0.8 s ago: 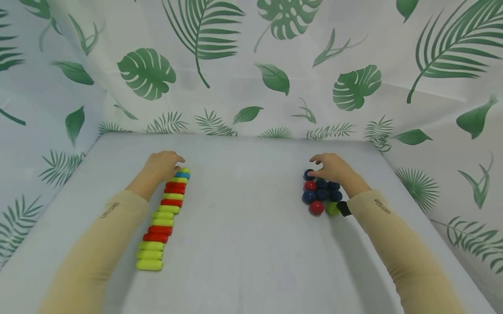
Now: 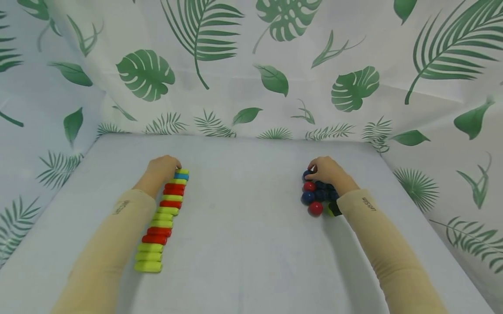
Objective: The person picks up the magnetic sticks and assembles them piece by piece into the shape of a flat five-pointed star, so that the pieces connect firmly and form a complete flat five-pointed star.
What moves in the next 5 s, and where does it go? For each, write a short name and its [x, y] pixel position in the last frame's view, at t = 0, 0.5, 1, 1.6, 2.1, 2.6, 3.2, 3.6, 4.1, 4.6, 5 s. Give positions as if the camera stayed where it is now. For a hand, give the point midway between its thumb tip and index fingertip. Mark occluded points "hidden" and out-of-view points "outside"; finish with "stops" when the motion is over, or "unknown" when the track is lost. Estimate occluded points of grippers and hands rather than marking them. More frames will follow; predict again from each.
yellow-green magnetic stick: [182, 171] [186, 170] [189, 168] [202, 174] [215, 184] [226, 192] [231, 192] [233, 193] [238, 196] [240, 199] [242, 199]
dark blue magnetic ball: [307, 175] [303, 176] [290, 178] [269, 181] [256, 182] [246, 183] stops
left hand: [185, 169] [190, 169] [194, 167] [208, 173] [220, 185] [232, 192] [238, 192] [239, 193] [244, 198] [230, 188] [194, 170]
right hand: [316, 174] [311, 175] [298, 177] [277, 180] [265, 181] [255, 182] stops

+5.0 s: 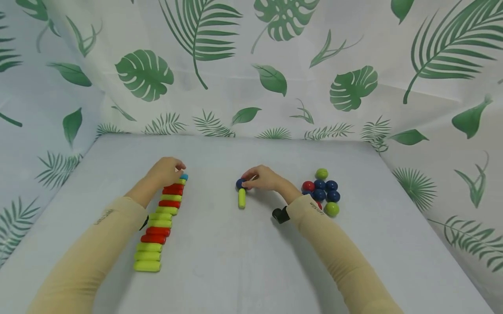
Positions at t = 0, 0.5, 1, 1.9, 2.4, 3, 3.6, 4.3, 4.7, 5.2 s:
yellow-green magnetic stick: [241, 199] [243, 198] [243, 198] [243, 198] [243, 198] [245, 198] [246, 195] [245, 193] [245, 189] [245, 188]
dark blue magnetic ball: [241, 184] [240, 184] [240, 184] [240, 184] [239, 184] [239, 185] [235, 184] [232, 187] stops
light blue magnetic stick: [183, 176] [181, 176] [185, 175] [217, 182] [226, 184] [229, 186] [226, 190] [223, 200] stops
left hand: [193, 170] [187, 174] [191, 171] [223, 179] [233, 182] [238, 184] stops
right hand: [251, 181] [250, 181] [250, 181] [250, 181] [250, 180] [249, 181] [260, 174] [298, 173] [316, 181] [314, 184]

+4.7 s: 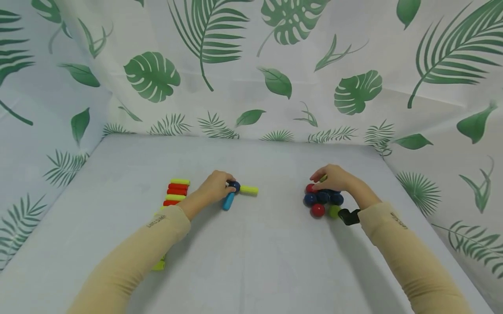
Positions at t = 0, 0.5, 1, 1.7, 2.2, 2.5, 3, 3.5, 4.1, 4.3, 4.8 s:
yellow-green magnetic stick: [248, 190] [249, 189] [249, 189] [249, 189] [249, 189] [249, 188] [249, 188] [243, 190] [236, 194] stops
dark blue magnetic ball: [234, 187] [234, 187] [235, 187] [235, 187] [235, 187] [235, 187] [235, 189] [235, 200] [237, 208] stops
light blue magnetic stick: [229, 201] [230, 201] [230, 201] [230, 201] [230, 201] [230, 202] [233, 205] [245, 212] [253, 209] stops
red magnetic ball: [310, 188] [310, 188] [303, 187] [274, 188] [264, 189] [264, 189] [263, 186] [251, 180] [233, 182] stops
left hand: [244, 185] [244, 185] [244, 185] [244, 185] [245, 185] [244, 186] [244, 187] [246, 199] [248, 208] [248, 208] [208, 179]
right hand: [319, 183] [318, 186] [309, 184] [281, 186] [272, 187] [272, 187] [273, 183] [272, 189] [267, 210] stops

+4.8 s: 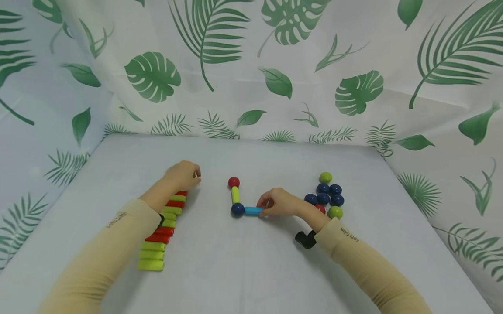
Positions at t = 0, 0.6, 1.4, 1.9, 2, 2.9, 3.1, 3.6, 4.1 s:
dark blue magnetic ball: [237, 209] [237, 209] [237, 209] [237, 209] [237, 209] [237, 209] [237, 209] [244, 212] [252, 210]
light blue magnetic stick: [253, 211] [253, 211] [254, 211] [254, 210] [254, 211] [254, 212] [255, 212] [258, 209] [262, 200]
red magnetic ball: [233, 182] [233, 182] [233, 182] [233, 182] [233, 182] hidden hidden hidden [226, 195]
yellow-green magnetic stick: [180, 181] [181, 181] [191, 174] [227, 165] [234, 166] [241, 178] [241, 178] [237, 179] [227, 182]
left hand: [208, 179] [183, 179] [195, 174] [233, 166] [239, 168] [246, 180] [245, 181] [242, 182] [236, 194]
right hand: [267, 212] [268, 212] [267, 212] [268, 213] [268, 212] [268, 213] [268, 212] [271, 208] [272, 197]

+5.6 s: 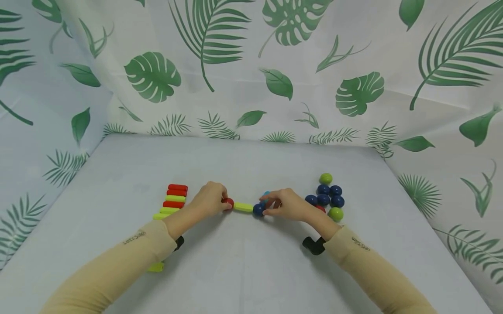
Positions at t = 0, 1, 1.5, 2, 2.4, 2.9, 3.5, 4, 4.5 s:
dark blue magnetic ball: [259, 209] [254, 222] [252, 224] [252, 224] [252, 224] [252, 224] [259, 216] [263, 216] [263, 215]
light blue magnetic stick: [266, 197] [267, 214] [265, 217] [265, 217] [265, 217] [265, 217] [268, 202] stops
dark blue magnetic ball: [310, 201] [309, 199] [280, 184] [242, 177] [231, 179] [230, 179] [221, 181] [219, 187] [217, 187]
left hand: [238, 204] [236, 204] [236, 206] [236, 205] [235, 205] [236, 205] [236, 208] [239, 215] [240, 215]
right hand: [271, 206] [315, 199] [286, 183] [250, 175] [239, 177] [243, 176] [267, 204] [270, 217] [270, 216]

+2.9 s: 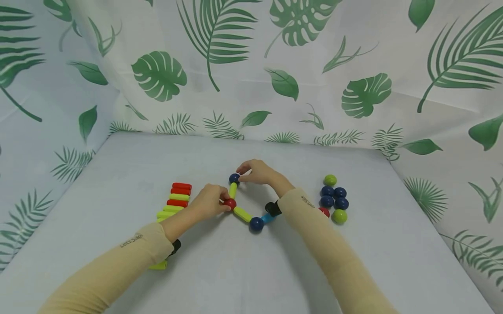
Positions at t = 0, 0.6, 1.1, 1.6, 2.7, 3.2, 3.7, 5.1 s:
dark blue magnetic ball: [256, 224] [262, 216] [267, 217] stops
light blue magnetic stick: [269, 217] [272, 202] stops
dark blue magnetic ball: [234, 179] [225, 180] [223, 186] [221, 187] [221, 188] [221, 188] [221, 188] hidden
red magnetic stick: [182, 186] [182, 186] [182, 186] [182, 186] [184, 186] [196, 173] [229, 172] [234, 180]
left hand: [240, 205] [240, 208] [243, 215] [243, 215] [188, 185] [201, 174] [233, 173] [240, 182]
right hand: [247, 176] [271, 205] [274, 217] stops

